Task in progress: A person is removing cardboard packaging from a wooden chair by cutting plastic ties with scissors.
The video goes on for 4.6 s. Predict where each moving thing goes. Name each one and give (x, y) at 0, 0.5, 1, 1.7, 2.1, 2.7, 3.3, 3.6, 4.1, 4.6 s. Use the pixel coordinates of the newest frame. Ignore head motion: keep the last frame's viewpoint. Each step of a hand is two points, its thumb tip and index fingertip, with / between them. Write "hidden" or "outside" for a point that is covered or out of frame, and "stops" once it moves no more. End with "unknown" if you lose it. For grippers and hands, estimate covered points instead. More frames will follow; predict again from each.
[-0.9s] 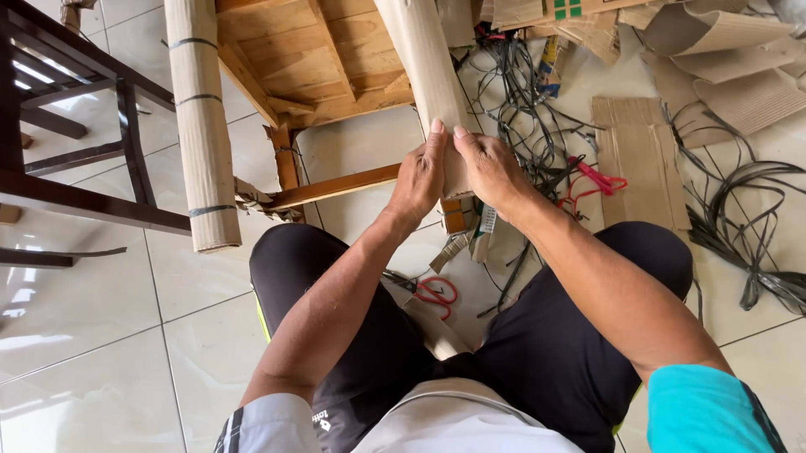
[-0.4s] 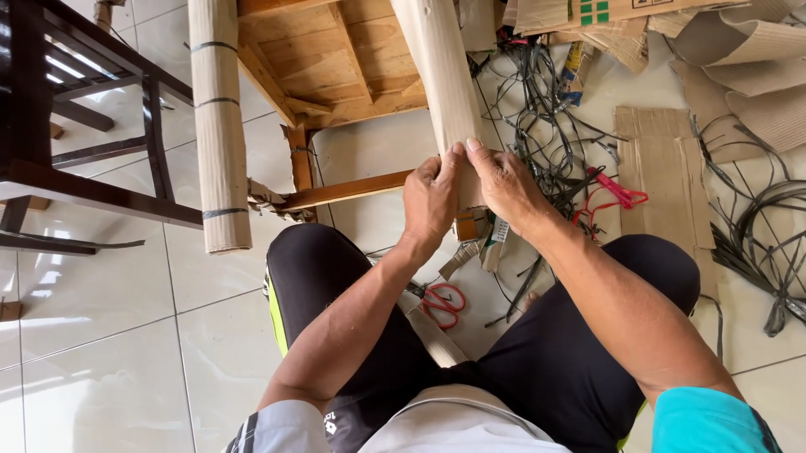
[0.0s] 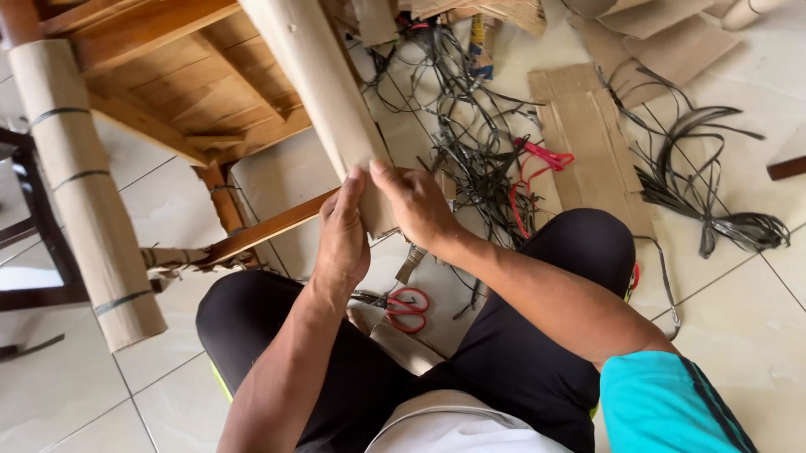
long corrugated cardboard sleeve: (320, 91) (329, 87) (319, 76) (311, 76) (312, 78) (314, 87) (332, 85) stops
short black plastic strap: hidden hidden (470, 105) (462, 62) (542, 25) (531, 55) hidden hidden hidden hidden
left hand: (360, 158)/(382, 179) (357, 166)/(377, 175) (356, 163)/(383, 167) (353, 163)/(386, 169) (351, 164)/(388, 170) (350, 159)/(382, 170) (354, 175)/(381, 171) (353, 173)/(367, 190) (352, 171)/(363, 178) (350, 170)/(359, 173)
right hand: (371, 163)/(387, 214) (413, 145)/(405, 201) (468, 121)/(459, 124) (458, 49)/(459, 63) outside (496, 36)/(483, 23) (393, 176)/(382, 189) (393, 183)/(372, 179) (391, 192)/(376, 187) (390, 192)/(378, 189)

